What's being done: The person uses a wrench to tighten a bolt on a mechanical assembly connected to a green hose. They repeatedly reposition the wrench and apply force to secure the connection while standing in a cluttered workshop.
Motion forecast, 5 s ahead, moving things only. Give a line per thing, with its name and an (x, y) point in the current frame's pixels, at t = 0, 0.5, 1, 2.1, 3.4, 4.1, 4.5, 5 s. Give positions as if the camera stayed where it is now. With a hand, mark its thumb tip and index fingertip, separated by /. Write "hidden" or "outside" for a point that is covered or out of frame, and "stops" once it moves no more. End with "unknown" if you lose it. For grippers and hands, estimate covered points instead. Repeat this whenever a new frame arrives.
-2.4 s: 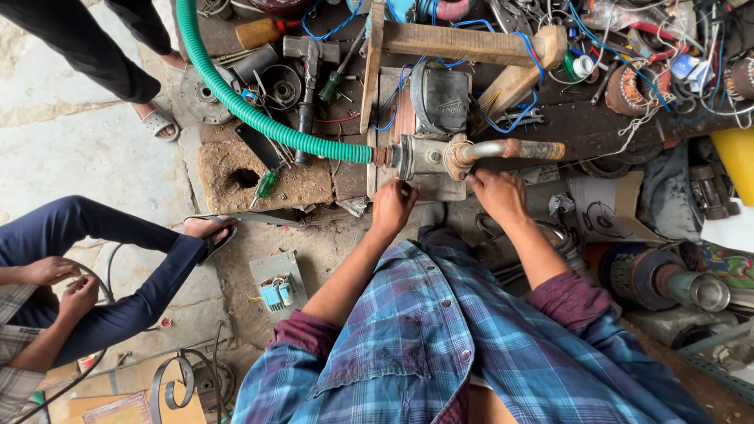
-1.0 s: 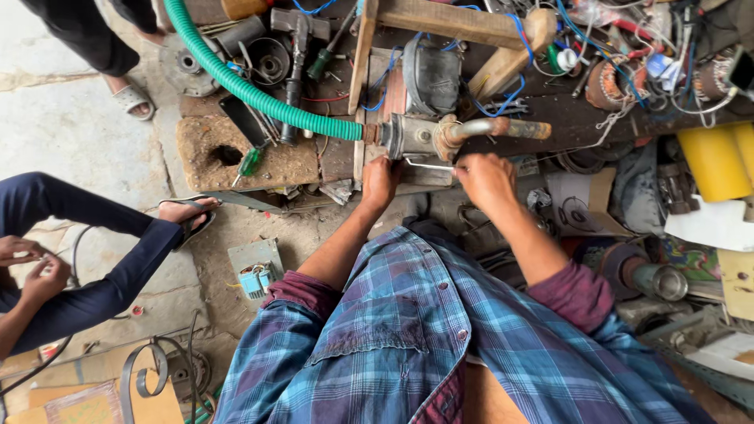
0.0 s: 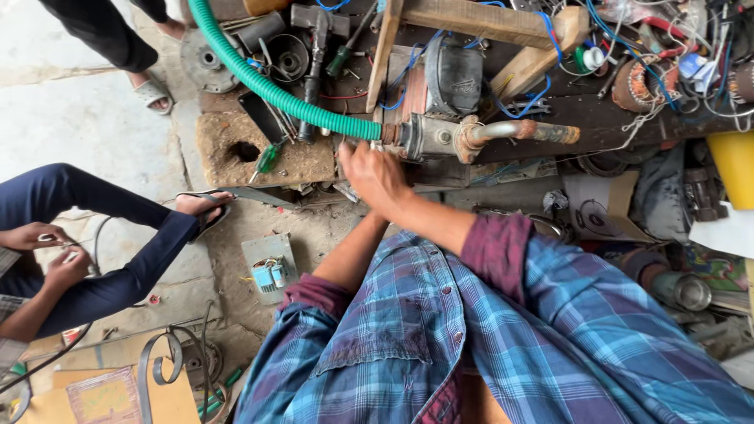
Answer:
silver metal wrench: (376, 146) (357, 151) (417, 198) (459, 194) (454, 186) (456, 188) (457, 185) (455, 181)
left hand: (409, 179)/(402, 176) (363, 183)/(356, 178) (365, 166)/(372, 184) (429, 181)/(435, 187) (430, 176)/(436, 185) (432, 179)/(435, 189) (435, 176)/(433, 190) (436, 174)/(433, 189)
right hand: (356, 162)/(355, 159) (334, 179)/(342, 174) (408, 230)/(406, 217) (493, 213)/(486, 213) (477, 196)/(483, 194) (476, 195)/(485, 193) (476, 191)/(484, 189) (473, 188)/(481, 184)

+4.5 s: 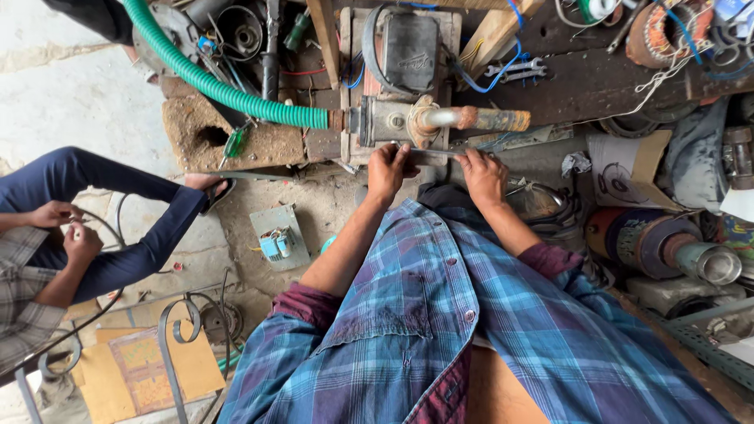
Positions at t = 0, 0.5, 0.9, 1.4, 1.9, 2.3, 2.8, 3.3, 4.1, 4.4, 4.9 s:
silver metal wrench: (435, 152) (431, 148) (427, 143) (411, 134) (370, 114) (390, 100) (279, 140) (342, 158) (446, 187) (431, 175) (421, 143)
left hand: (407, 145)/(407, 160) (405, 143)/(405, 160) (393, 136)/(398, 150) (387, 132)/(407, 138) (409, 142)/(417, 137) (319, 114)/(296, 96) (321, 94)/(296, 68) (320, 98)/(298, 70) (413, 186)/(419, 195) (407, 171)/(403, 166) (397, 136)/(392, 139)
right hand: (457, 158)/(467, 154) (455, 154)/(465, 149) (453, 147)/(468, 143) (414, 139)/(426, 140) (352, 129)/(348, 123) (329, 126)/(350, 125) (274, 165)/(298, 162) (299, 195)/(319, 181) (494, 156)/(488, 180) (449, 180)/(454, 167) (439, 154)/(447, 151)

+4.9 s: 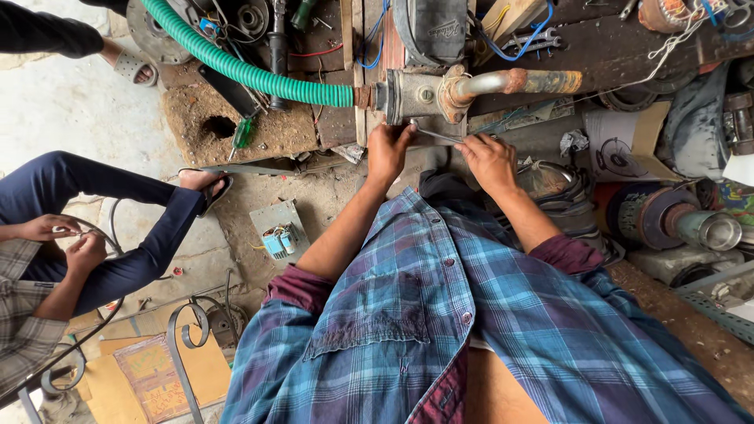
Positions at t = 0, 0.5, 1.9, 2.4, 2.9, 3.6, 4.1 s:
silver metal wrench: (438, 135) (439, 136) (444, 128) (446, 119) (460, 118) (491, 150) (481, 116)
left hand: (414, 129)/(407, 132) (413, 127)/(410, 124) (400, 133)/(384, 112) (398, 141)/(378, 101) (429, 134)/(431, 101) (570, 70)/(577, 39) unknown
right hand: (457, 146)/(465, 143) (457, 144)/(468, 143) (471, 136)/(486, 132) (481, 132)/(488, 145) (471, 118)/(475, 133) (470, 117)/(456, 115) (475, 92)/(461, 111)

